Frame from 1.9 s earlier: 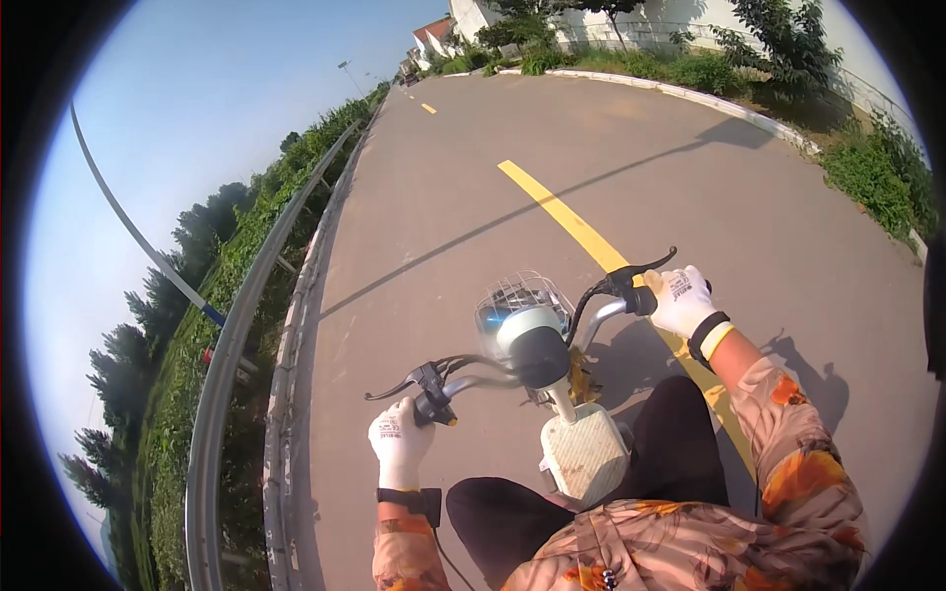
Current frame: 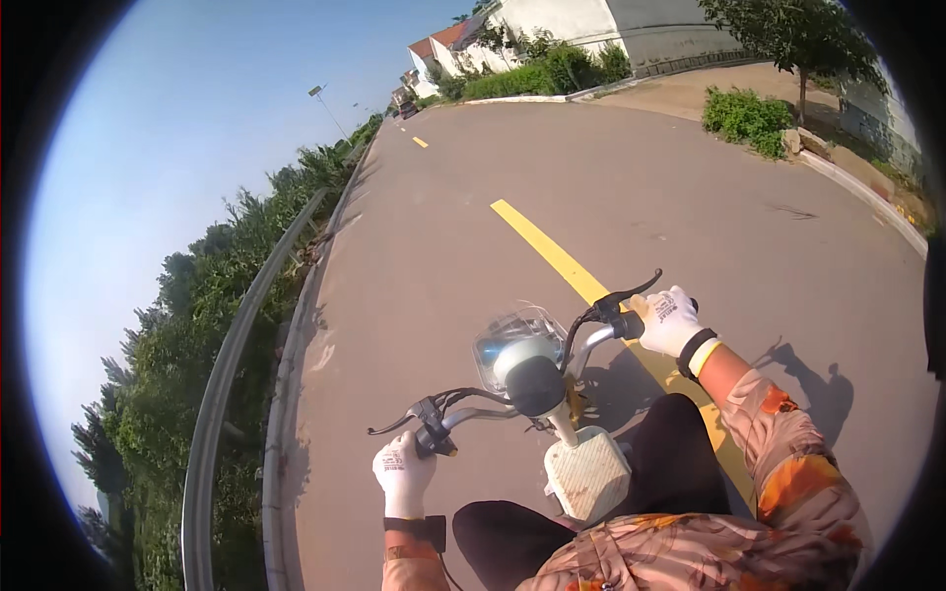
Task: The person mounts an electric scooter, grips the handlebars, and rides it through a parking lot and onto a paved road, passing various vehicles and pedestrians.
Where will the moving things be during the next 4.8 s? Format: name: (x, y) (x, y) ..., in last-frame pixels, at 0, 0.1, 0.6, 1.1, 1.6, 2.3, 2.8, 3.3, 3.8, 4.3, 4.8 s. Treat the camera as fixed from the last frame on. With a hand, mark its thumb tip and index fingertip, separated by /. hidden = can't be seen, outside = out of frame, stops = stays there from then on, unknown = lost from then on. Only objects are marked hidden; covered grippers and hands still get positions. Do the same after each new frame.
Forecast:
white electric scooter: (541, 400) (537, 400) (519, 425) (512, 418) (517, 413) (522, 402) (536, 409) (529, 408) (515, 413) (497, 426) (503, 420)
left hand: (422, 447)/(414, 443) (420, 445)/(411, 441) (407, 461)/(398, 455) (403, 458)/(394, 451) (407, 453)/(398, 447) (410, 448)/(399, 441) (424, 453)/(415, 447) (441, 440)/(434, 436) (428, 446)/(420, 440) (408, 457)/(400, 450) (407, 456)/(400, 450)
right hand: (645, 321)/(641, 309) (640, 323)/(637, 309) (633, 347)/(628, 334) (622, 342)/(618, 330) (620, 338)/(621, 325) (631, 326)/(626, 316) (639, 334)/(632, 323) (606, 346)/(611, 338) (593, 351)/(602, 343) (595, 359)/(594, 352) (606, 350)/(601, 337)

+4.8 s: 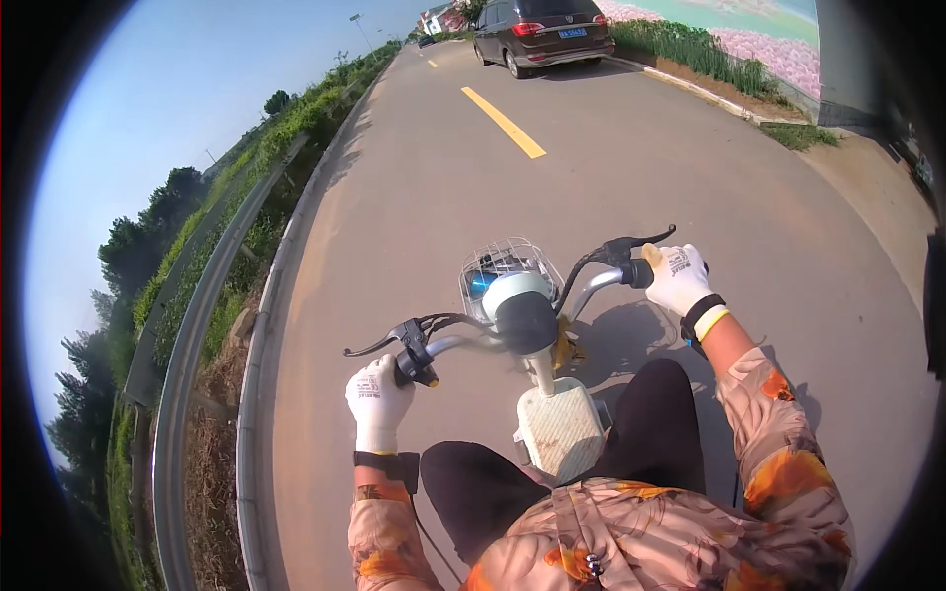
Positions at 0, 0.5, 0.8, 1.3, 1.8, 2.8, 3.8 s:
white electric scooter: (531, 340) (532, 336) (543, 335) (561, 333) (569, 326) (544, 338) (551, 332)
left hand: (401, 376)/(393, 367) (401, 371)/(393, 363) (410, 372)/(401, 363) (417, 370)/(406, 362) (421, 369)/(412, 361) (402, 377)/(392, 367) (402, 374)/(391, 365)
right hand: (657, 275)/(651, 262) (658, 269)/(653, 259) (666, 275)/(660, 263) (684, 268)/(678, 254) (690, 258)/(683, 249) (675, 269)/(670, 255) (681, 262)/(674, 248)

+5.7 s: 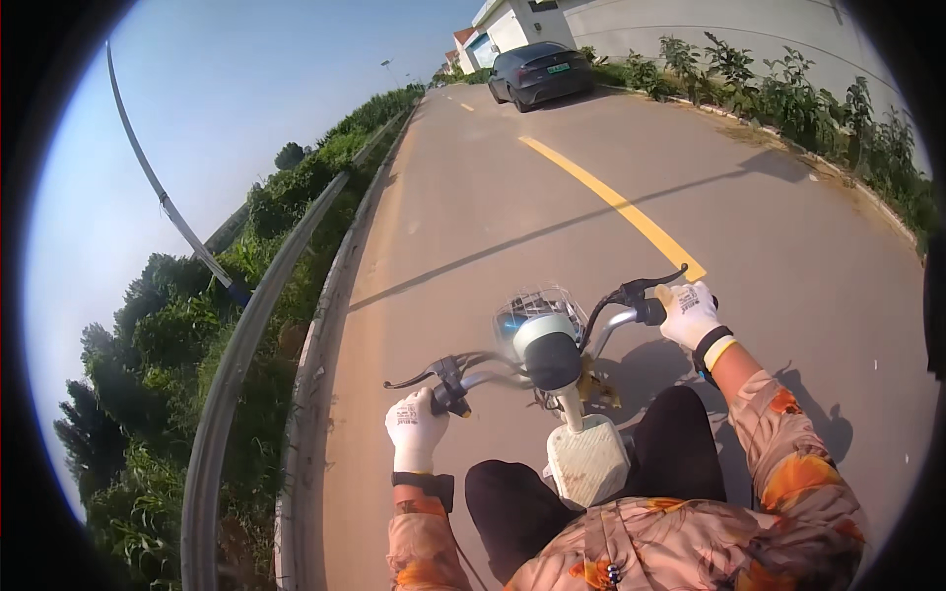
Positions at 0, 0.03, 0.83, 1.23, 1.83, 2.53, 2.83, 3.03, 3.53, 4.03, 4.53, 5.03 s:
white electric scooter: (557, 378) (558, 380) (556, 370) (565, 371) (573, 364) (550, 374) (544, 379) (547, 384) (556, 371) (571, 368) (583, 372) (571, 369)
left hand: (437, 408)/(428, 400) (437, 409)/(429, 400) (442, 400)/(433, 393) (448, 402)/(440, 395) (455, 395)/(448, 389) (444, 406)/(436, 394) (435, 406)/(430, 399) (436, 410)/(430, 404) (444, 400)/(435, 389) (455, 402)/(445, 392) (464, 402)/(454, 394) (455, 400)/(446, 391)
right hand: (670, 315)/(665, 301) (671, 315)/(665, 302) (664, 308)/(659, 294) (666, 313)/(665, 292) (676, 309)/(672, 300) (647, 311)/(649, 281) (647, 316)/(647, 280) (656, 318)/(653, 282) (664, 307)/(657, 269) (676, 308)/(665, 270) (681, 307)/(676, 267) (677, 307)/(666, 266)

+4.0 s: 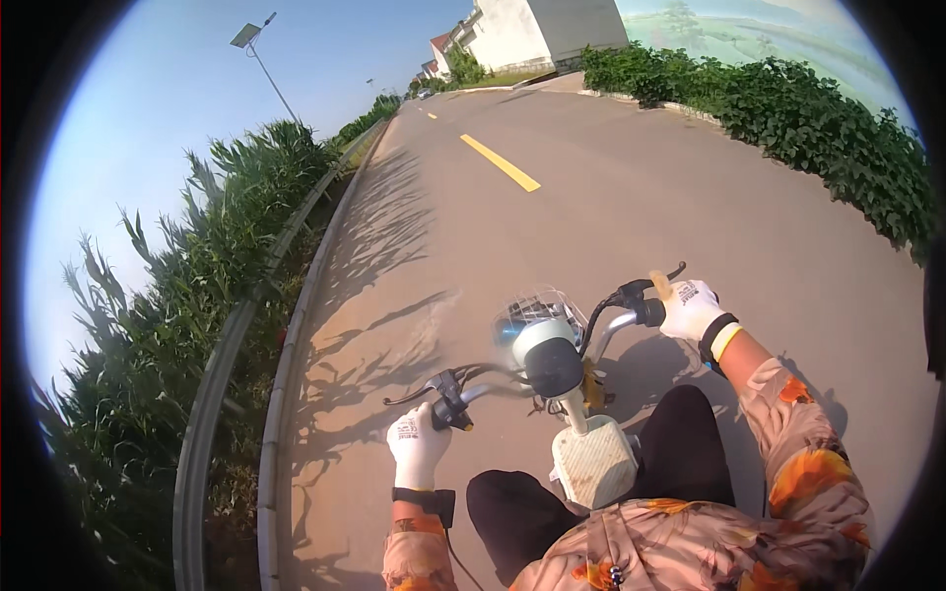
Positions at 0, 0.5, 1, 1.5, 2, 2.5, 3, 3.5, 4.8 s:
white electric scooter: (560, 384) (574, 388) (561, 386) (585, 396) (564, 384) (571, 380) (563, 388) (548, 388) (542, 396)
right hand: (671, 314)/(658, 273) (677, 313)/(670, 270) (672, 313)/(659, 269) (694, 316)/(683, 274) (670, 316)/(661, 274) (676, 310)/(660, 271) (673, 322)/(662, 281) (656, 322)/(643, 283) (654, 325)/(642, 287)

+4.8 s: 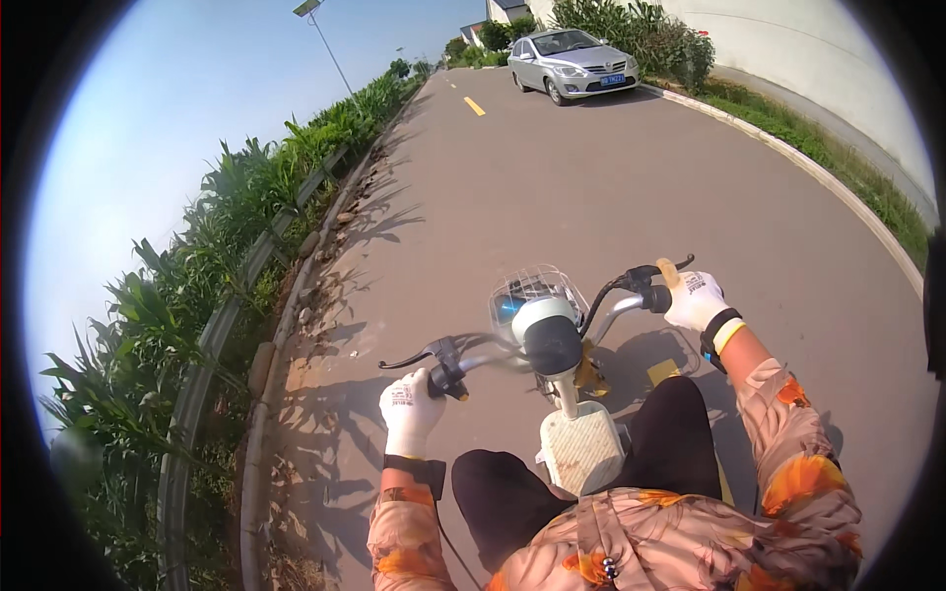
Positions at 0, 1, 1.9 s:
white electric scooter: (557, 362) (568, 360) (578, 339)
left hand: (435, 391)/(425, 380) (442, 388)/(435, 380) (453, 373)/(444, 362)

